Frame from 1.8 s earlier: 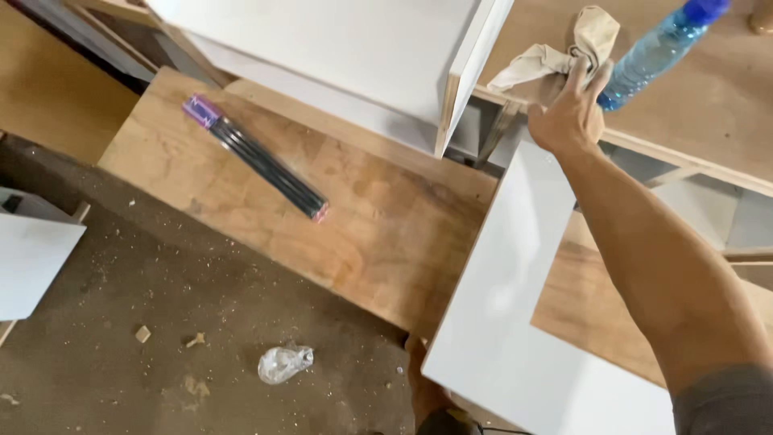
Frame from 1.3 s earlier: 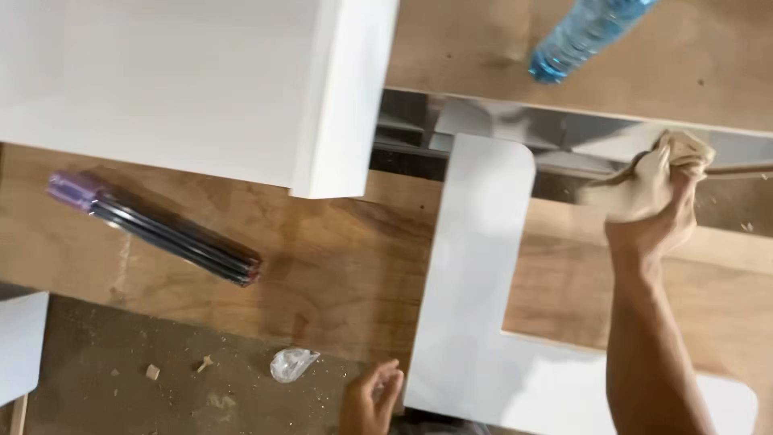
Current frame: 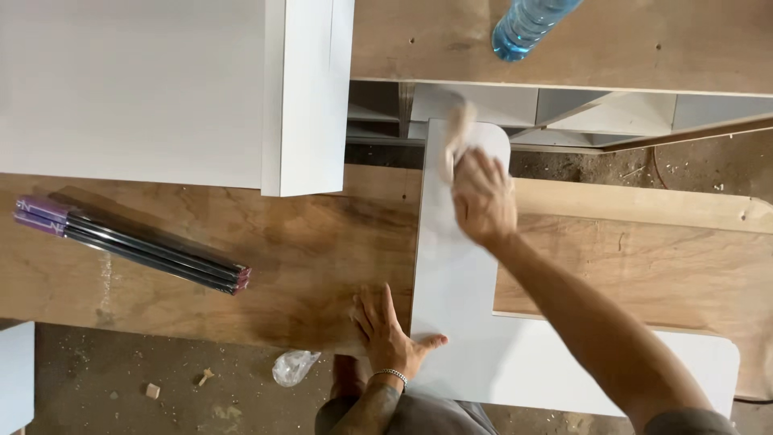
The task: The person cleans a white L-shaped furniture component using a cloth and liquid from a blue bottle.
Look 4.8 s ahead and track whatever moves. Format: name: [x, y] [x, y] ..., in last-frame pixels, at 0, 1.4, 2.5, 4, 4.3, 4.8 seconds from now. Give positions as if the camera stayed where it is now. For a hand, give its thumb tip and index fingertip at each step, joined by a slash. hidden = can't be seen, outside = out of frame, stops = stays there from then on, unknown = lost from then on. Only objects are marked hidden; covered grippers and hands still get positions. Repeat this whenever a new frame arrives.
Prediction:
beige cloth rag: [461, 143] outside outside [443, 263] [446, 263] [433, 221]
blue plastic bottle: [529, 24] outside outside [285, 260] stops
left hand: [447, 339]/[380, 285] outside outside [324, 254]/[281, 237] [327, 263]/[289, 256] [436, 300]/[397, 278]
right hand: [452, 197]/[445, 174] outside outside [436, 248]/[433, 234] [425, 254]/[421, 245] [436, 214]/[431, 199]

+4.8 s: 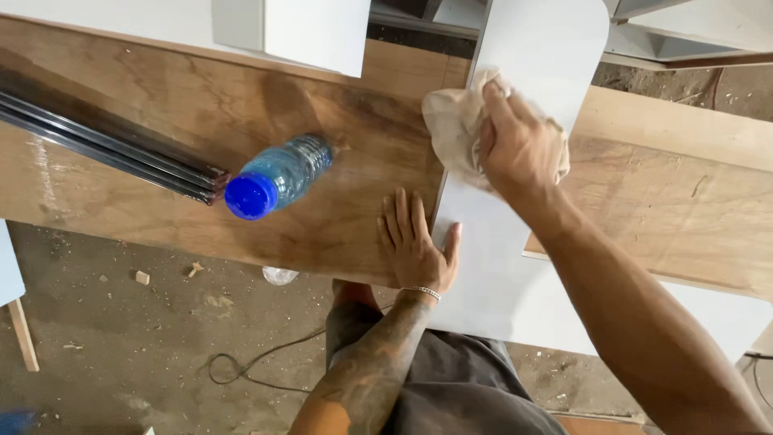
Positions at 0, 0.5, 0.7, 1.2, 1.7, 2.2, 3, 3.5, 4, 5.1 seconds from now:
beige cloth rag: [477, 133] [451, 172] [450, 157] [459, 154] [506, 55] [495, 76] [493, 83] [528, 56] [505, 86] [552, 65]
right hand: [483, 122]/[480, 101] [471, 167]/[468, 126] [465, 149]/[465, 104] [479, 161]/[484, 115] [537, 49]/[554, 3] [522, 48]/[540, 18] [525, 47]/[545, 12] [553, 53]/[575, 10] [542, 71]/[561, 29] [593, 55]/[600, 12]

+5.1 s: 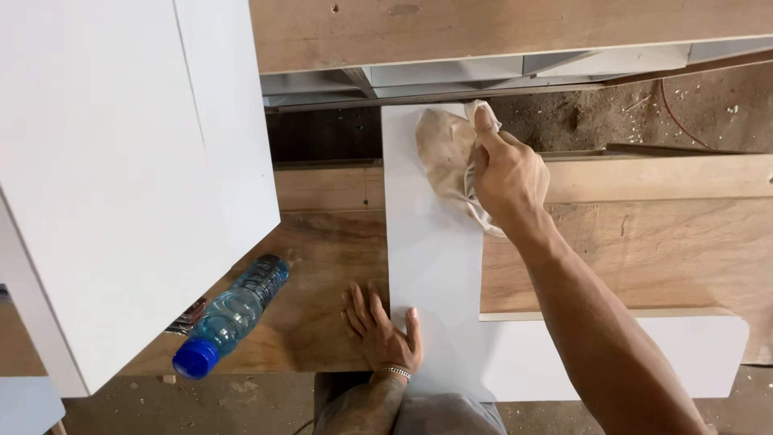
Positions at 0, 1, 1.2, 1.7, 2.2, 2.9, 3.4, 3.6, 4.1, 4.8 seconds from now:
beige cloth rag: [454, 157] [453, 150] [451, 183] [588, 254] [577, 178] [572, 184] [556, 174] [543, 174] [544, 180] [564, 175]
left hand: [412, 308]/[369, 284] [411, 306]/[368, 282] [411, 306]/[368, 282] [412, 304]/[367, 279] [411, 309]/[368, 283] [410, 308]/[367, 284] [412, 308]/[369, 283] [410, 307]/[367, 282] [407, 263]/[359, 234] [464, 132]/[415, 109]
right hand: [485, 144]/[480, 110] [486, 138]/[482, 112] [484, 171]/[482, 144] [547, 204]/[545, 205] [492, 129]/[490, 123] [491, 154]/[500, 146] [473, 143]/[486, 126] [456, 137]/[467, 119] [453, 149]/[472, 121] [475, 161]/[502, 137]

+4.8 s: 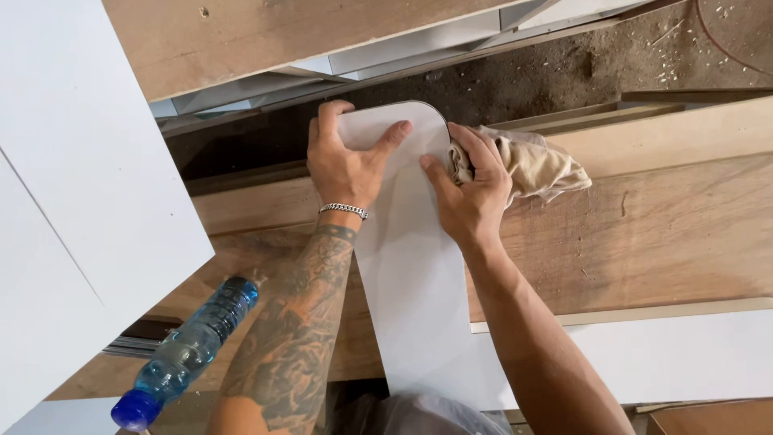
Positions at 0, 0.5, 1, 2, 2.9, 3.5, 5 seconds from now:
beige cloth rag: [529, 164] [526, 169] [526, 168] [528, 168] [534, 166] [512, 220] [494, 226]
left hand: [409, 129]/[350, 111] [410, 128]/[351, 110] [412, 129]/[352, 111] [413, 129]/[356, 114] [414, 129]/[353, 115] [370, 126]/[327, 109] [416, 284]/[372, 257]
right hand: [424, 161]/[452, 128] [426, 155]/[449, 122] [428, 154]/[446, 120] [430, 156]/[448, 120] [421, 151]/[421, 103] [523, 253]/[534, 282] [402, 154]/[395, 148]

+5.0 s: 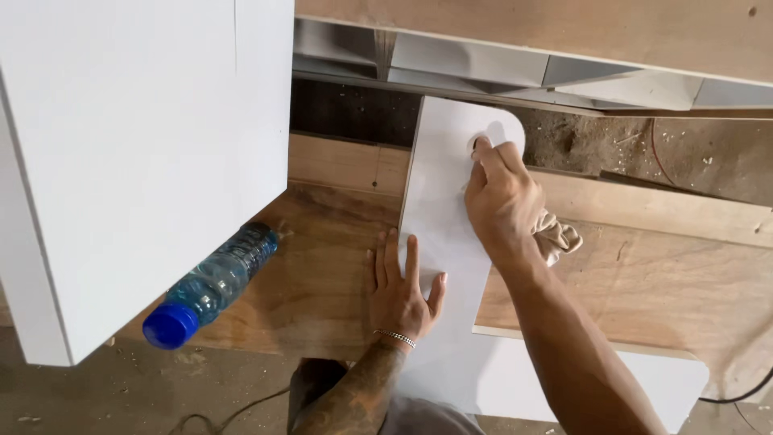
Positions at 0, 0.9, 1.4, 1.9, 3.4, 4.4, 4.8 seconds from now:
beige cloth rag: [550, 232] [529, 193] [526, 194] [528, 192] [520, 183] [524, 173] [524, 175]
right hand: [485, 147]/[478, 140] [417, 136]/[414, 133] [418, 157]/[418, 166] [413, 161]/[415, 167] [411, 123]/[411, 133] [420, 98]/[424, 101] [419, 104]/[423, 105]

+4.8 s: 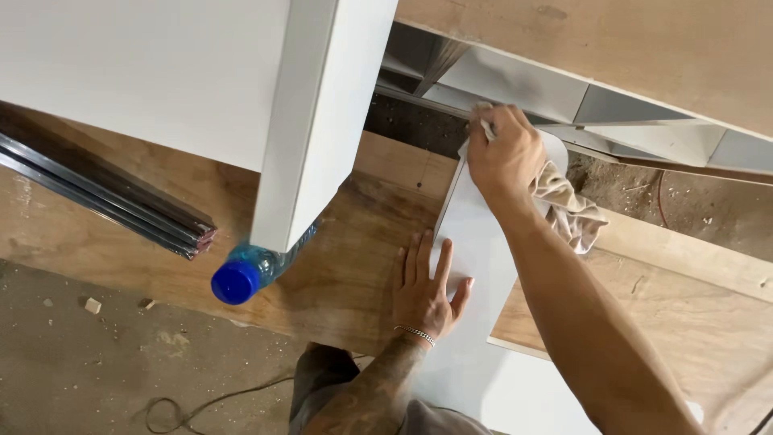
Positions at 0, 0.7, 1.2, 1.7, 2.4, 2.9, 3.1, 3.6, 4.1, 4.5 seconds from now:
beige cloth rag: [563, 203] [559, 203] [549, 228] [525, 309] [465, 335] [458, 335] [459, 335] [462, 332] [502, 326] [505, 323]
blue plastic bottle: [263, 259] [263, 259] [263, 259] [263, 259] [322, 354] [293, 339] [292, 339] [298, 332] [255, 249] [246, 249]
left hand: [472, 280]/[450, 243] [470, 278]/[433, 239] [469, 280]/[430, 241] [373, 284]/[296, 275] [331, 385]/[321, 327] [293, 376]/[281, 317] [293, 377]/[280, 322] [302, 362]/[291, 310] [296, 263]/[257, 231] [313, 246]/[256, 212]
right hand: [474, 124]/[478, 125] [466, 147]/[473, 159] [451, 192]/[457, 198] [449, 313]/[450, 314] [387, 332]/[381, 319] [363, 314]/[352, 306] [364, 310]/[349, 307] [367, 311]/[358, 303] [447, 231]/[444, 227] [448, 231]/[445, 214]

